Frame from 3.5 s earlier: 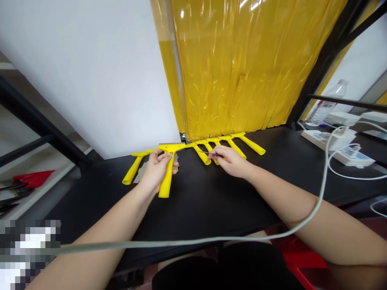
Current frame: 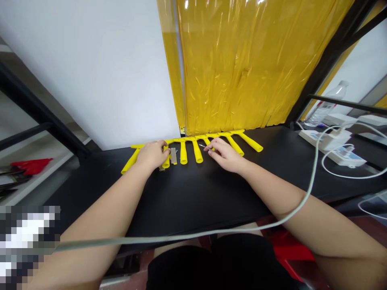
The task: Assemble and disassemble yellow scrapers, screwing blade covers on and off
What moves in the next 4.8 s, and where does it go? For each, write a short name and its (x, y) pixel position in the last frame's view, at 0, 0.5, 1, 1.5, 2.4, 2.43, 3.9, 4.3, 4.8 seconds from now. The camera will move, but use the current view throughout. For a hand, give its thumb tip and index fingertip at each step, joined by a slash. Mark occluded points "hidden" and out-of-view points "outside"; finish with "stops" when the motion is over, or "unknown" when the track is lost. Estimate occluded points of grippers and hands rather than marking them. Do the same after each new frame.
yellow scraper: (166, 155) (166, 155) (164, 131) (205, 146) (229, 129) stops
small red-handled screwdriver: (209, 148) (218, 143) (224, 135) (212, 141) (232, 126) (232, 126) (227, 129) stops
metal scraper blade: (174, 155) (174, 155) (174, 155) (174, 158) (175, 162) (175, 162) (186, 189) stops
left hand: (169, 149)/(168, 147) (170, 154)/(168, 148) (167, 137)/(166, 130) (201, 153)/(201, 146) (175, 158)/(180, 156) (174, 158)/(179, 156) (175, 161)/(179, 155) (179, 159)/(180, 157) (174, 165)/(176, 166)
right hand: (210, 152)/(205, 152) (216, 145)/(215, 146) (217, 140)/(215, 144) (200, 145)/(205, 149) (225, 132)/(230, 136) (225, 132)/(230, 136) (221, 136)/(226, 139) stops

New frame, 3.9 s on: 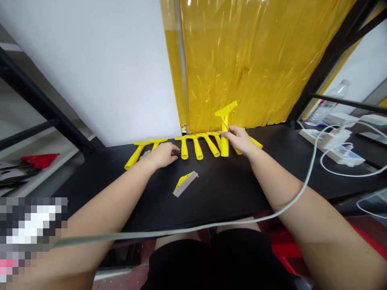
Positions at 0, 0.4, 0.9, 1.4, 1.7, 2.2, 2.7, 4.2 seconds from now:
yellow scraper: (225, 129) (225, 129) (226, 128) (227, 127) (228, 127) (227, 126) (227, 127) (192, 148)
left hand: (176, 158)/(179, 152) (180, 156)/(181, 154) (175, 161)/(176, 163) (185, 168)/(182, 168) (190, 159)/(190, 154) (194, 158)/(194, 154) (191, 159)/(191, 152) (192, 150)/(189, 146)
right hand: (221, 134)/(226, 137) (221, 134)/(225, 137) (222, 133)/(226, 136) (223, 132)/(226, 135) (224, 132)/(227, 135) (223, 131)/(227, 134) (223, 132)/(226, 135) (206, 159)/(206, 157)

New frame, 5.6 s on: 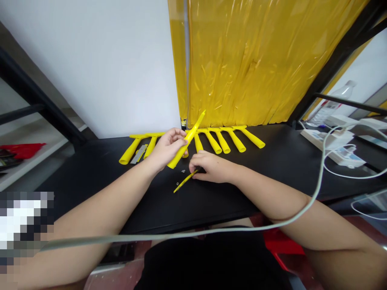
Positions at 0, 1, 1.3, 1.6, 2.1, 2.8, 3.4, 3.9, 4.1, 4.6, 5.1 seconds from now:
yellow scraper: (187, 141) (193, 142) (197, 150) (194, 153) (191, 147) (193, 161) (187, 157) (189, 157) (189, 157) (189, 159) (189, 161)
metal scraper blade: (186, 180) (219, 164) (216, 165) (223, 157) (220, 145) (212, 153) (214, 133) (205, 149) stops
yellow blade cover: (184, 182) (226, 173) stops
left hand: (187, 142)/(185, 136) (189, 151)/(190, 140) (187, 159)/(194, 147) (184, 162)/(192, 151) (189, 154)/(192, 154) (192, 163)/(196, 167) (187, 158)/(189, 161) (188, 158)/(193, 158) (189, 158)/(194, 152) (191, 160)/(196, 147) (194, 165)/(204, 151)
right hand: (194, 177)/(193, 175) (221, 166)/(216, 158) (219, 165)/(220, 157) (222, 156)/(220, 150) (219, 140)/(221, 128) (208, 148)/(209, 140) (220, 133)/(218, 134) (208, 157)/(209, 148) (207, 158)/(209, 147) (207, 159)/(206, 151) (207, 162)/(208, 153)

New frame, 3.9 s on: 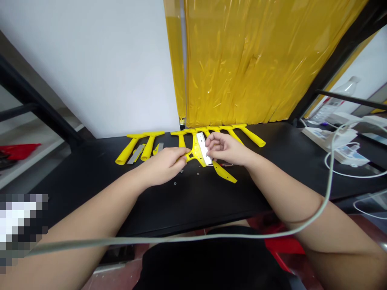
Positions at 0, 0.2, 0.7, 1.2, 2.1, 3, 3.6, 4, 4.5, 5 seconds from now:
yellow scraper: (187, 157) (187, 157) (187, 159) (188, 161) (183, 160) (189, 164) (190, 166) (180, 155) (173, 149) (173, 148)
metal scraper blade: (204, 149) (203, 150) (204, 149) (204, 151) (199, 152) (205, 156) (210, 162) (200, 149) (189, 142) (191, 141)
yellow blade cover: (224, 172) (224, 172) (224, 172) (224, 172) (222, 172) (208, 160) (206, 161) (195, 149) (185, 143) (185, 142)
left hand: (187, 158)/(191, 157) (187, 158)/(193, 152) (189, 160)/(194, 147) (192, 165)/(203, 150) (187, 163)/(197, 152) (191, 168)/(201, 159) (192, 171)/(204, 163) (184, 159)/(192, 152) (176, 153)/(181, 145) (177, 153)/(182, 144)
right hand: (207, 157)/(208, 147) (206, 158)/(208, 147) (206, 159)/(205, 150) (206, 162)/(207, 153) (229, 176)/(228, 174) (207, 156)/(212, 146) (202, 159)/(208, 148) (204, 156)/(208, 156) (202, 175)/(199, 178) (192, 182)/(190, 185)

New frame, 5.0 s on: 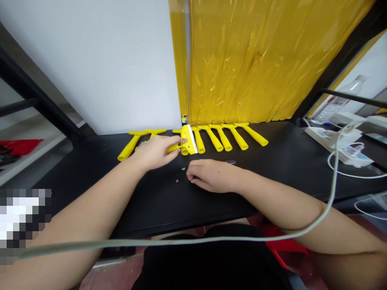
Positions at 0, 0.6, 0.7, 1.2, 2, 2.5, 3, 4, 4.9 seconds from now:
yellow scraper: (175, 146) (178, 147) (177, 147) (180, 152) (189, 165) (189, 165) (189, 164) (187, 158) (187, 153)
metal scraper blade: (193, 139) (195, 140) (195, 140) (198, 145) (210, 164) (210, 164) (210, 164) (204, 152) (202, 141)
yellow blade cover: (188, 139) (191, 141) (191, 141) (194, 146) (205, 163) (205, 163) (205, 163) (200, 152) (198, 144)
left hand: (179, 151)/(184, 142) (180, 152)/(187, 144) (181, 152)/(187, 144) (183, 155)/(190, 149) (191, 168)/(202, 164) (192, 168)/(202, 164) (191, 169)/(202, 164) (189, 161)/(197, 156) (188, 155)/(197, 148)
right hand: (194, 180)/(192, 183) (188, 182)/(187, 185) (194, 180)/(194, 184) (212, 163)/(210, 165) (204, 152)/(204, 152) (202, 151)/(203, 151) (204, 153)/(205, 155) (204, 153)/(204, 152) (199, 155)/(207, 142)

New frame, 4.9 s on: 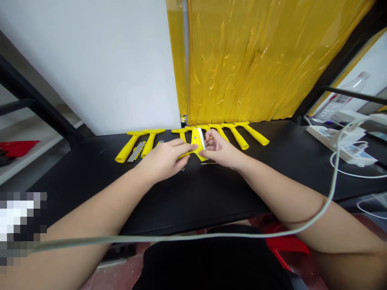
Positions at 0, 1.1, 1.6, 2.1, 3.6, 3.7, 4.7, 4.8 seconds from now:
yellow scraper: (186, 153) (174, 148) (174, 146) (169, 151) (174, 158) stops
small red-handled screwdriver: (213, 164) (213, 164) (213, 164) (213, 164) (213, 164) (218, 162) (210, 146) (210, 146)
metal scraper blade: (202, 141) (190, 134) (192, 131) (188, 121) (194, 129) (193, 129) (190, 124) (190, 124)
tiny metal screw: (183, 169) (183, 169) (190, 170) hidden (203, 168) stops
tiny metal screw: hidden (190, 171) hidden hidden hidden hidden (192, 136) (192, 136)
left hand: (188, 156)/(196, 149) (178, 147)/(188, 140) (182, 146)/(189, 139) (180, 137)/(176, 128) (188, 143)/(183, 135) stops
right hand: (199, 156)/(207, 142) (196, 174)/(190, 177) (194, 172)/(192, 175) (205, 166)/(204, 170) (216, 155)/(218, 148) (223, 162)/(223, 155) (217, 155)/(220, 152) (217, 155)/(220, 152)

